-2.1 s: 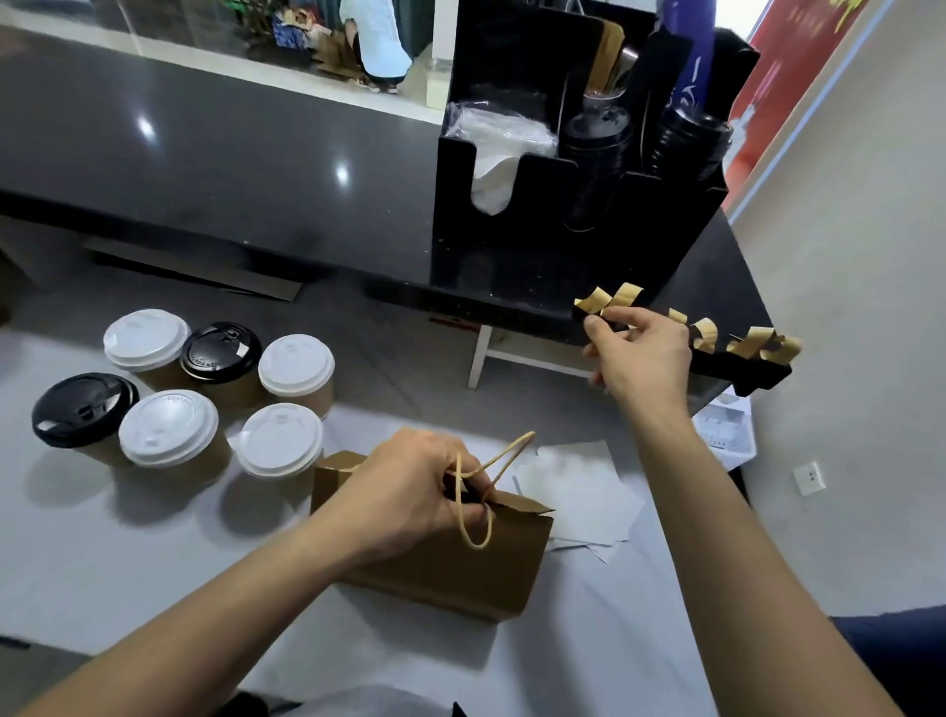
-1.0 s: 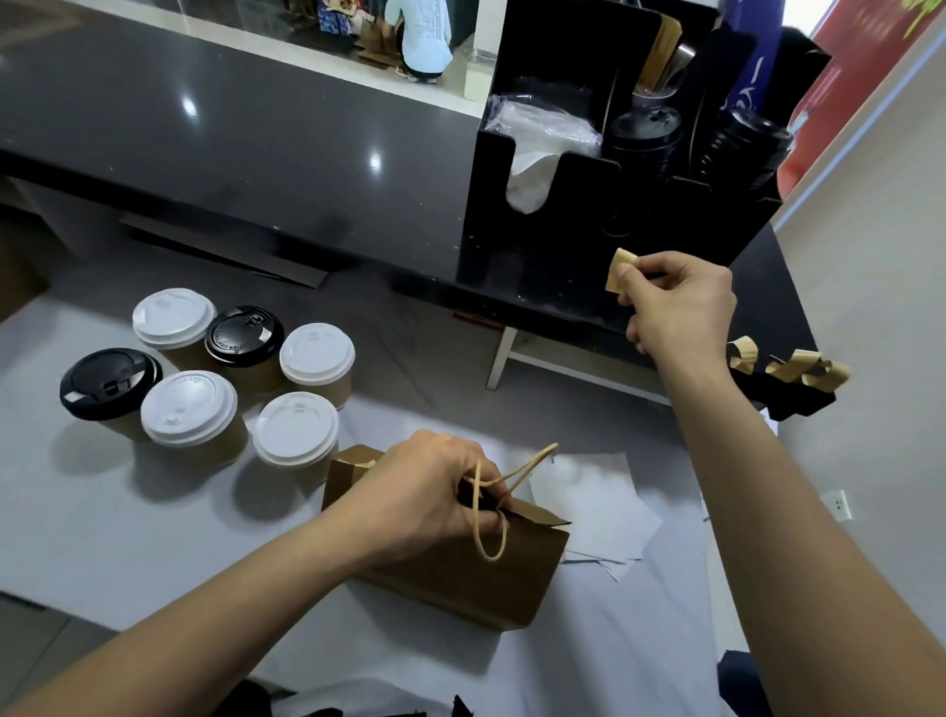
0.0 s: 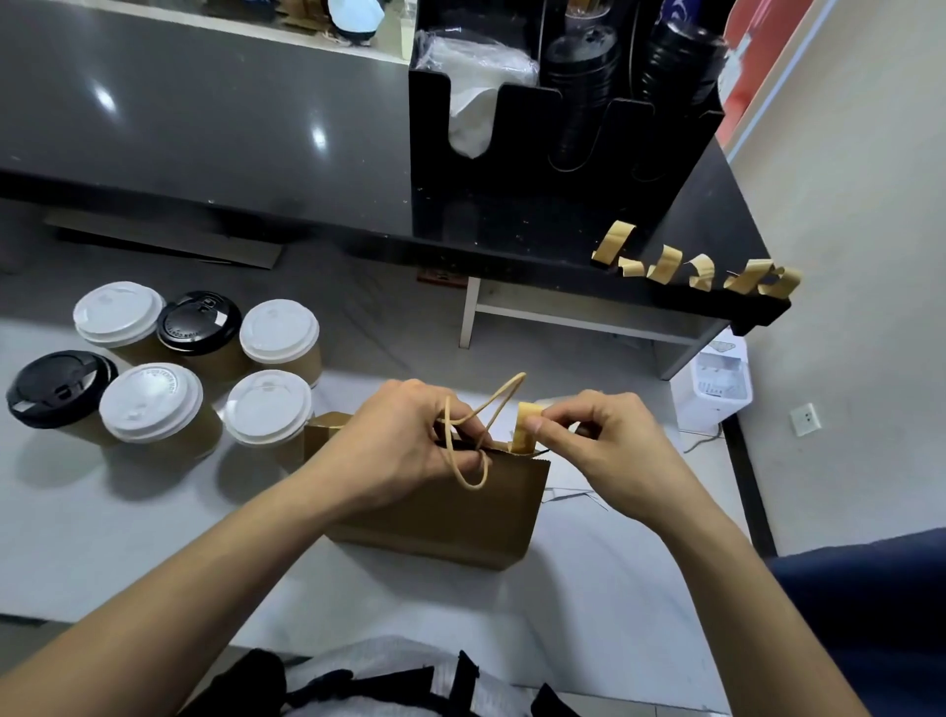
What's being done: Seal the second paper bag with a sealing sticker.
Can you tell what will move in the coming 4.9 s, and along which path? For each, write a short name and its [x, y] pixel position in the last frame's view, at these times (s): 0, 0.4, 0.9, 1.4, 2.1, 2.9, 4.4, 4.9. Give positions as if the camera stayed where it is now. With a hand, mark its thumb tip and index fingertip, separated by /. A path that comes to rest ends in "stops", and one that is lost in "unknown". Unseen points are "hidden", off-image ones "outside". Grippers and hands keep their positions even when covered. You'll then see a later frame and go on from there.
tan sealing sticker: [525, 427] [523, 445] [525, 444] [526, 454] [517, 465] [518, 466] [521, 459] [525, 457]
left hand: [486, 464]/[487, 446] [486, 462]/[489, 447] [487, 463]/[487, 448] [488, 464]/[488, 448] [488, 464]/[489, 451] [488, 461]/[491, 449] [346, 446]/[350, 432] [348, 473]/[354, 432]
right hand: [530, 418]/[528, 442] [526, 459]/[522, 458] [550, 422]/[533, 456] [511, 441]/[508, 454] [519, 466]/[514, 456] [516, 459]/[512, 471] [525, 446]/[510, 442] [518, 471]/[522, 443]

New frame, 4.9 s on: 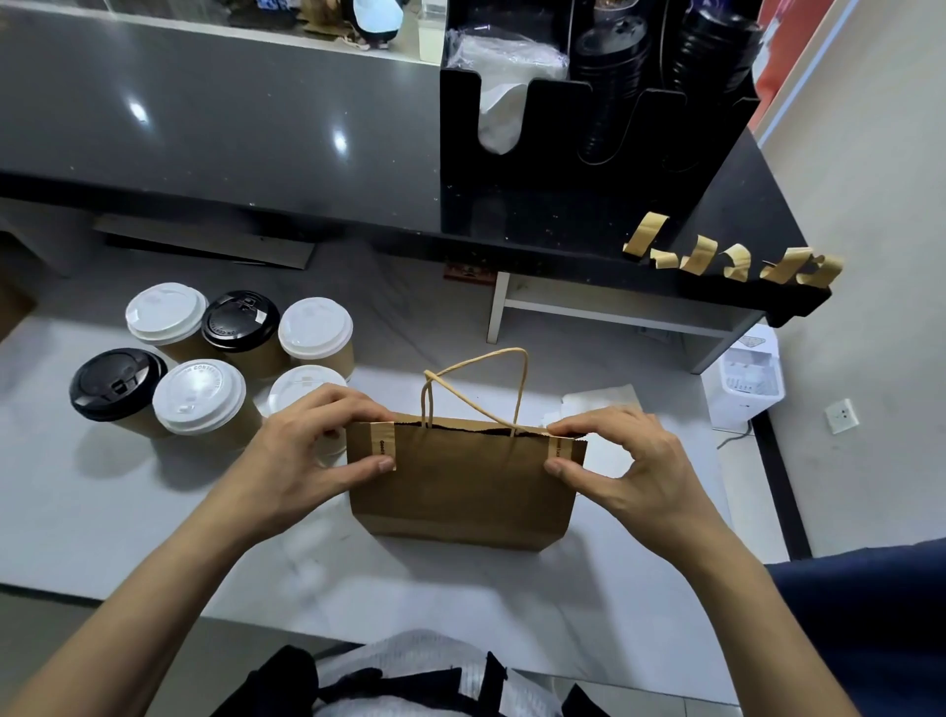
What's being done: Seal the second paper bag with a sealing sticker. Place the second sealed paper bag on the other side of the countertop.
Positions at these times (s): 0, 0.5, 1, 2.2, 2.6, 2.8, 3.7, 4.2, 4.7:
tan sealing sticker: [560, 448] [559, 448] [560, 447] [467, 269] [131, 291] outside outside outside outside
brown paper bag with handles: [464, 480] [466, 479] [466, 480] [385, 396] [70, 469] outside outside outside outside
left hand: [389, 462]/[393, 422] [399, 502]/[374, 396] [411, 535]/[377, 438] [324, 490]/[240, 365] [17, 598]/outside outside unknown
right hand: [553, 462]/[557, 434] [537, 512]/[567, 419] [518, 546]/[555, 456] unknown

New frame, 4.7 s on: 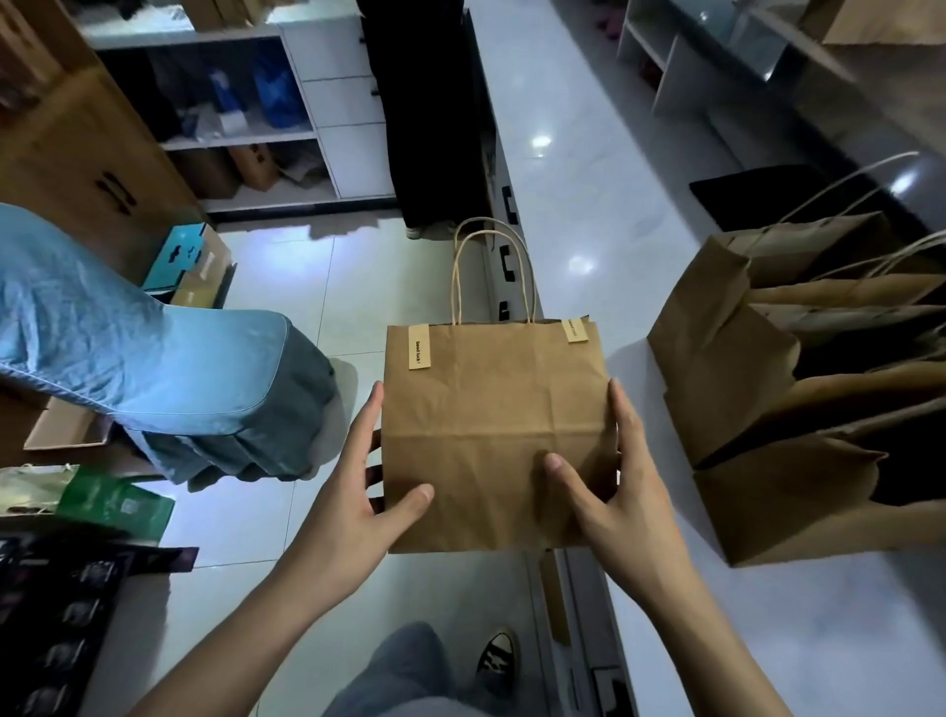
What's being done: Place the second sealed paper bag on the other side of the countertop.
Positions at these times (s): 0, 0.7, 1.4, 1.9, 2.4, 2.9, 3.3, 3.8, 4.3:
tan sealing sticker: [575, 330] [537, 169] [511, 86] [563, 28] outside outside outside outside outside
brown paper bag with handles: [498, 435] [484, 266] [470, 182] [518, 119] [600, 82] [700, 4] outside outside outside
left hand: [432, 480]/[376, 377] [430, 277]/[393, 208] [417, 190]/[394, 125] [472, 119]/[454, 57] [559, 78]/[549, 17] [640, 14]/outside outside [772, 4]/outside [809, 24]/outside
right hand: [549, 455]/[618, 373] [516, 266]/[573, 214] [496, 163]/[543, 123] [547, 102]/[589, 70] [635, 54]/[689, 21] outside outside outside outside

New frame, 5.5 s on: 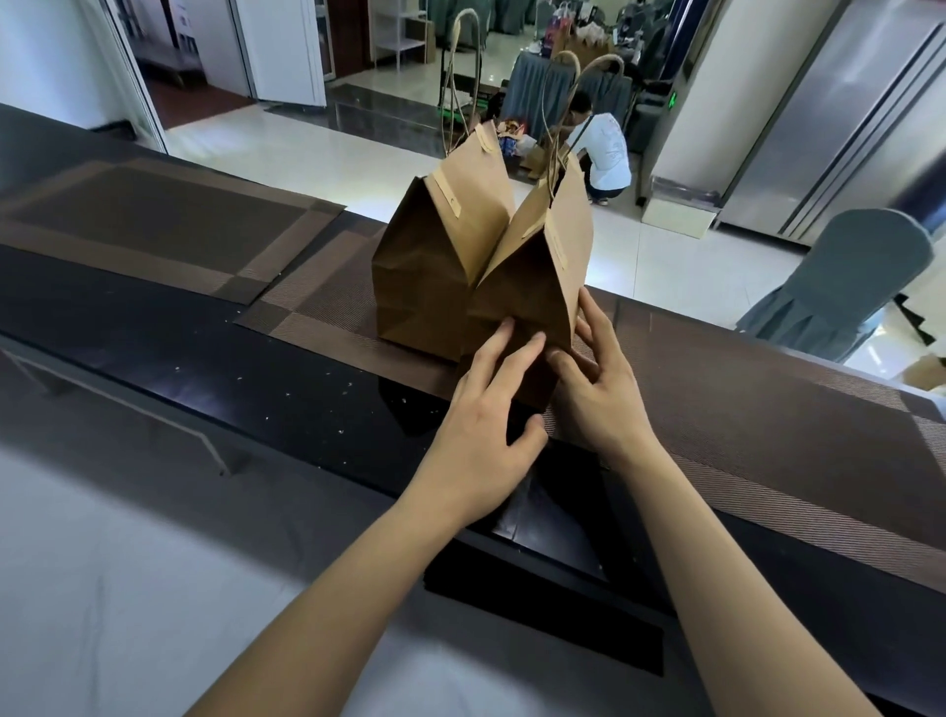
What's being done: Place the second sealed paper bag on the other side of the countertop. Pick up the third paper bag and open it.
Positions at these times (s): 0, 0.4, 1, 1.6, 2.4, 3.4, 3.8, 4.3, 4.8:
left hand: [541, 416]/[543, 333] [541, 400]/[547, 323] [543, 397]/[546, 317] [626, 478]/[647, 388] outside outside outside outside outside
right hand: [552, 353]/[581, 289] [556, 342]/[580, 278] [553, 342]/[596, 281] [677, 427]/[749, 356] outside outside outside outside outside

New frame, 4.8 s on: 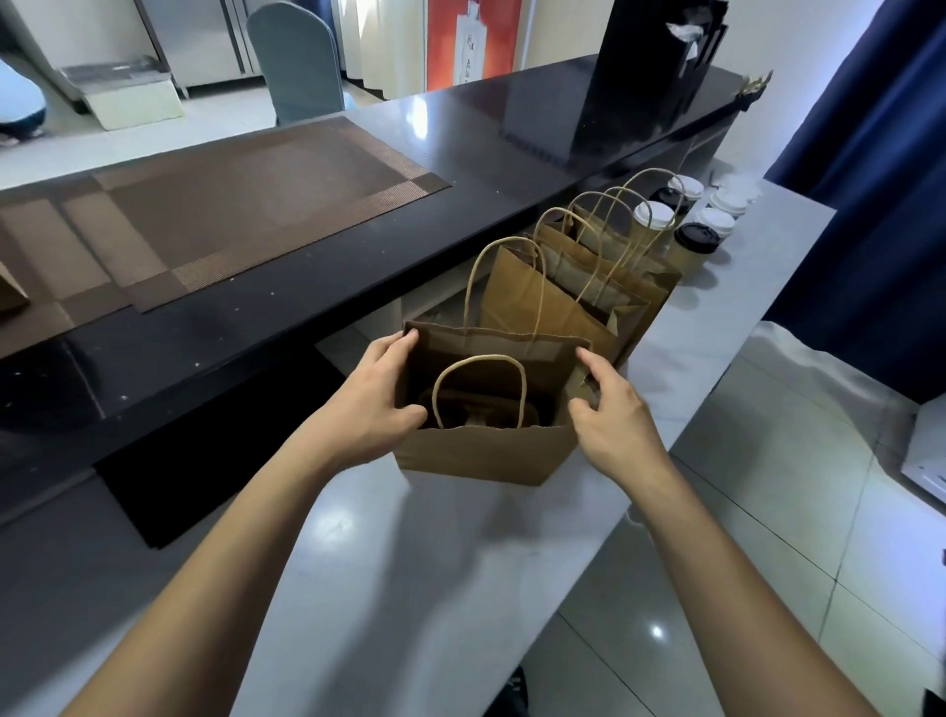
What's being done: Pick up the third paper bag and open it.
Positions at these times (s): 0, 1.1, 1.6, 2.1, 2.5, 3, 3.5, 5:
brown paper bag with handles: [488, 409] [767, 454] [924, 452] outside [945, 325] [929, 282] [924, 257] [830, 204]
left hand: [419, 406]/[415, 329] [692, 472]/[673, 368] [828, 465]/[808, 364] [902, 402]/[873, 313] [899, 334]/[858, 265] [891, 297]/[848, 239] [902, 278]/[843, 230] [841, 218]/[774, 192]
right hand: [578, 396]/[583, 343] [842, 428]/[839, 371] outside outside outside outside [934, 244]/[920, 215] [819, 187]/[798, 170]

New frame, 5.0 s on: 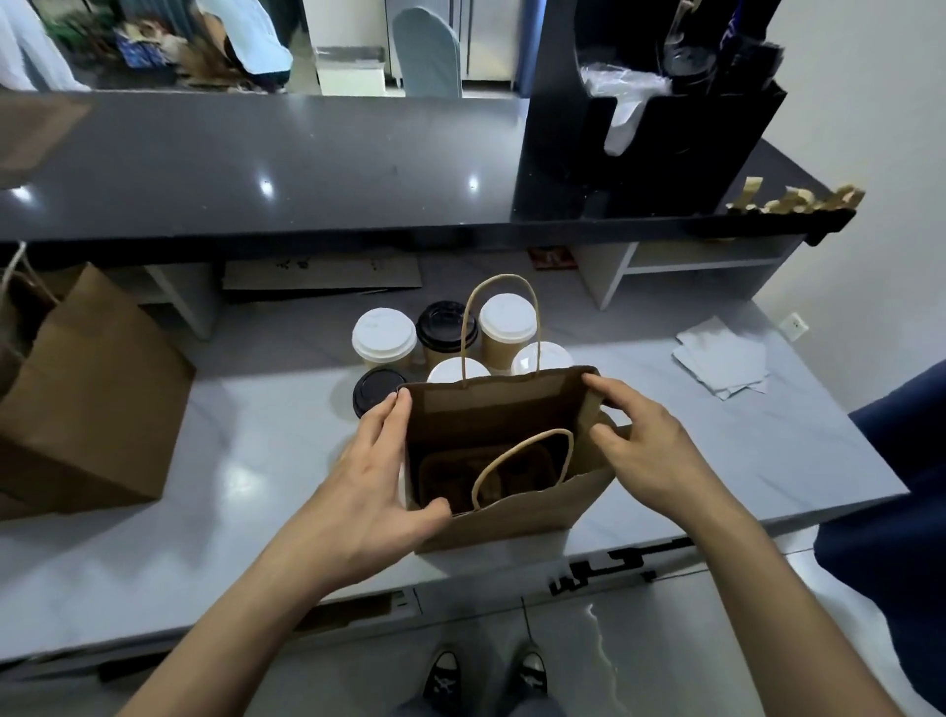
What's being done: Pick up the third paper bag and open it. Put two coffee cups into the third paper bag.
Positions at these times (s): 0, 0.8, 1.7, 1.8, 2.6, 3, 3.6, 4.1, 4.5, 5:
brown paper bag with handles: [503, 461] [519, 448] [519, 445] [519, 446] [522, 442] [522, 446] [531, 456] [528, 462] [519, 445] [520, 444]
brown coffee cup with white lid: [542, 361] [542, 361] [535, 364] [535, 363] [590, 282] [600, 247] [494, 376] [475, 436] [453, 468] [446, 476]
left hand: [447, 502]/[410, 382] [458, 497]/[416, 385] [467, 500]/[408, 387] [468, 500]/[409, 386] [487, 503]/[410, 381] [487, 509]/[409, 383] [489, 509]/[409, 378] [490, 512]/[406, 381] [486, 513]/[406, 383] [481, 516]/[404, 384]
right hand: [599, 419]/[587, 367] [615, 330]/[607, 327] [536, 398]/[531, 338] [533, 396]/[532, 339] [591, 289]/[611, 223] [645, 240]/[626, 158] [521, 412]/[479, 307] [495, 476]/[431, 393] [467, 496]/[417, 432] [463, 491]/[414, 437]

